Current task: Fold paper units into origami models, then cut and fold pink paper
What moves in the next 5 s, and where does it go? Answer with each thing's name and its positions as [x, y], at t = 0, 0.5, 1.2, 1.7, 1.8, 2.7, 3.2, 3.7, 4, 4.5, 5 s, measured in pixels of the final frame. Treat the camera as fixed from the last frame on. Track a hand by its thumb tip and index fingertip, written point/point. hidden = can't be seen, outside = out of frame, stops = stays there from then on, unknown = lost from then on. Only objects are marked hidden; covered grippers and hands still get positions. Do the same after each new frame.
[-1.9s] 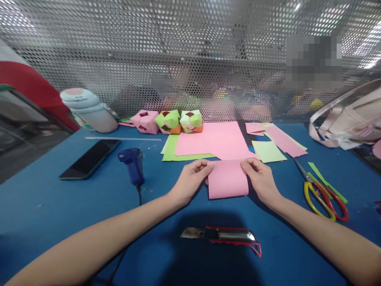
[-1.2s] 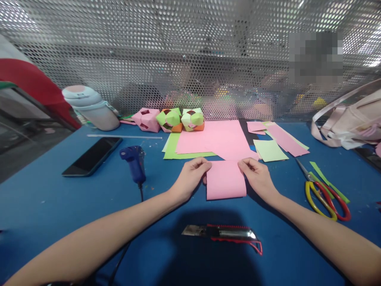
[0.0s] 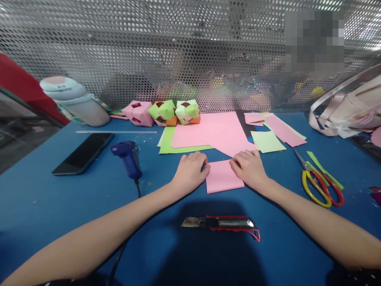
left hand: [208, 165]/[206, 166] [218, 173]/[229, 173] [215, 172]/[230, 174] [215, 172]/[229, 174] [213, 172]/[228, 173] [215, 172]/[226, 173] [215, 172]/[227, 173] [215, 171]/[228, 172] [216, 172]/[227, 172] [218, 175]/[228, 171] [215, 171]/[228, 171]
right hand: [232, 159]/[235, 165] [231, 161]/[229, 162] [241, 199]/[227, 174] [237, 215]/[220, 186] [247, 226]/[227, 191] [228, 236]/[208, 203] [227, 244]/[207, 206] [264, 222]/[241, 195] [235, 231]/[216, 191] [227, 231]/[207, 196] [252, 216]/[236, 188]

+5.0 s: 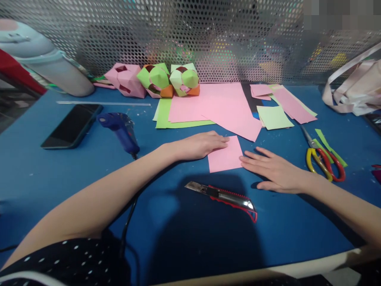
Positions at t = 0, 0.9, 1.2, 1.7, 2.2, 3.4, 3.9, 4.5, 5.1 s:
red utility knife: [221, 196] [221, 196] [221, 196] [240, 188] [271, 161] [265, 159] [265, 165] [266, 166] [264, 169]
left hand: [217, 147]/[231, 148] [217, 149]/[230, 148] [217, 148]/[230, 148] [217, 147]/[227, 147] [222, 160]/[229, 140] [214, 145]/[225, 141] [218, 155]/[234, 148] [218, 158]/[232, 150] [218, 158]/[231, 150]
right hand: [254, 190]/[239, 164] [235, 189]/[221, 170] [255, 186]/[250, 176] [261, 192]/[245, 176] [279, 167]/[274, 158] [274, 165]/[268, 156] [275, 170]/[267, 161] [277, 172]/[268, 163] [275, 175]/[267, 165]

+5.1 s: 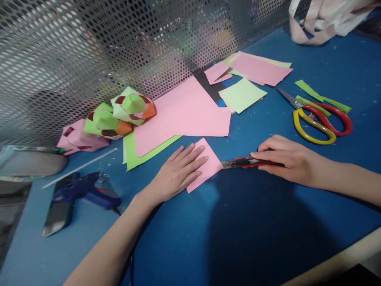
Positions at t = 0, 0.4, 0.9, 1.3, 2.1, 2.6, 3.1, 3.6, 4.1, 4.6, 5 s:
red utility knife: [248, 163] [247, 164] [247, 167] [245, 168] [245, 170] [244, 172] [245, 178] [242, 179] [239, 182] [235, 185] [233, 186]
right hand: [262, 165]/[250, 158] [261, 166]/[249, 160] [259, 169]/[247, 162] [259, 171]/[247, 164] [259, 173]/[248, 166] [259, 177]/[245, 168] [260, 183]/[246, 174] [257, 186]/[244, 179] [252, 189]/[240, 181] [247, 193]/[236, 183] [244, 195]/[234, 185]

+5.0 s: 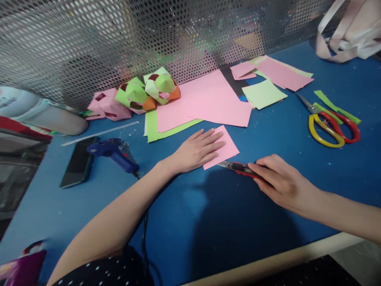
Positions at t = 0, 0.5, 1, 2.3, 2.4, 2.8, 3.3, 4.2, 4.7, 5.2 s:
pink paper square: [220, 147] [220, 147] [219, 147] [218, 148] [217, 148] [218, 147] [219, 147] [227, 152] [228, 158] [226, 167]
pink paper square: hidden hidden hidden hidden hidden hidden hidden hidden [229, 150] [241, 144]
red utility knife: [246, 170] [242, 173] [237, 173] [233, 188] stops
right hand: [256, 177]/[248, 168] [252, 178]/[243, 169] [249, 180]/[240, 172] [243, 153]/[234, 152] [244, 152]/[233, 151] [244, 155]/[237, 154] [242, 155]/[237, 152] [240, 144]/[234, 138] [236, 157]/[230, 134] [256, 125]/[248, 115]

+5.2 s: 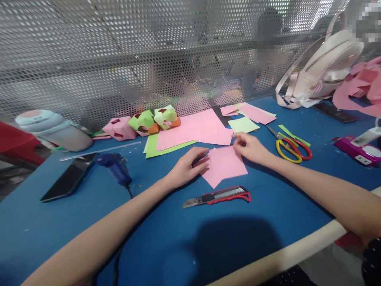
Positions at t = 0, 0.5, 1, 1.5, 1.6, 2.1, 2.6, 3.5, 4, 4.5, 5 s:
pink paper square: [212, 176] [218, 168] [216, 168] [216, 168] [217, 169] [218, 164] [219, 172] [250, 128] stops
pink paper square: [227, 163] [249, 130] [249, 130] [249, 130] [249, 130] [249, 130] [249, 130] hidden hidden hidden hidden
long pink paper strip: [213, 136] [213, 136] [213, 136] [213, 136] [213, 136] [213, 136] [213, 136] [213, 136] [198, 153] [212, 163] [213, 152]
left hand: [207, 164]/[210, 152] [214, 177]/[213, 161] [213, 181]/[215, 161] [214, 182]/[213, 160] [214, 182]/[213, 160] [213, 185]/[215, 160] [199, 170]/[209, 163] [202, 164]/[208, 158] [200, 161]/[206, 156] [206, 178]/[214, 175] [202, 153]/[203, 145]
right hand: [237, 146]/[231, 138] [265, 124]/[265, 116] [224, 168]/[222, 153] [228, 176]/[222, 162] [230, 172]/[224, 164] [231, 161]/[228, 155] [218, 156]/[215, 149] [222, 144]/[219, 134] [210, 172]/[214, 173] [210, 136]/[210, 136] [213, 129]/[215, 127]

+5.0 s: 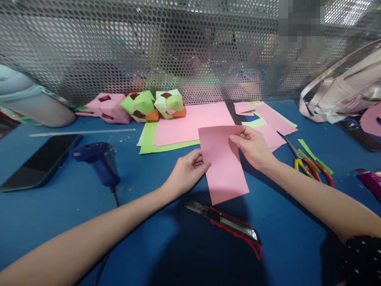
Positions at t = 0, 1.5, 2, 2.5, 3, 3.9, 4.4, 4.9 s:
long pink paper strip: [223, 163] [216, 170] stops
left hand: [211, 162]/[212, 152] [206, 168]/[210, 162] [206, 170]/[210, 163] [207, 171]/[210, 164] [206, 170]/[210, 164] [205, 172]/[210, 166] [204, 173]/[208, 173] [194, 185]/[207, 186]
right hand: [230, 137]/[231, 134] [238, 181]/[232, 181] [239, 181]/[233, 179] [239, 181]/[233, 181] [243, 178]/[234, 181] stops

